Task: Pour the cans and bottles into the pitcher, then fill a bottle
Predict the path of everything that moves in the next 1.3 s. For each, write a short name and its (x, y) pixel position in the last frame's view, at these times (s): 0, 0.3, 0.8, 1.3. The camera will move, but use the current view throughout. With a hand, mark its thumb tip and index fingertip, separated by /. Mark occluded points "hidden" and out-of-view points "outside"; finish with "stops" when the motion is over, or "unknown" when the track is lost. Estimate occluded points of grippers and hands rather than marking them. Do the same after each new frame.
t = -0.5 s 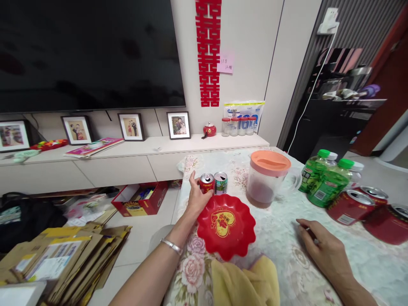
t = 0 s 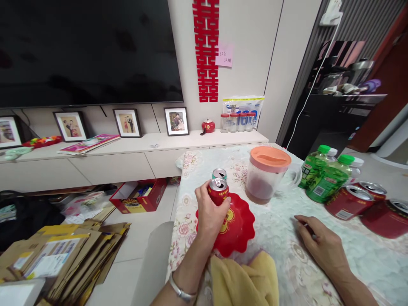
red drink can: (218, 192) (220, 200) stops
left hand: (224, 197)/(211, 181) (225, 205)/(214, 190) stops
right hand: (299, 224)/(296, 219) (299, 221)/(297, 217) (300, 172)/(291, 176) (295, 161)/(297, 170)

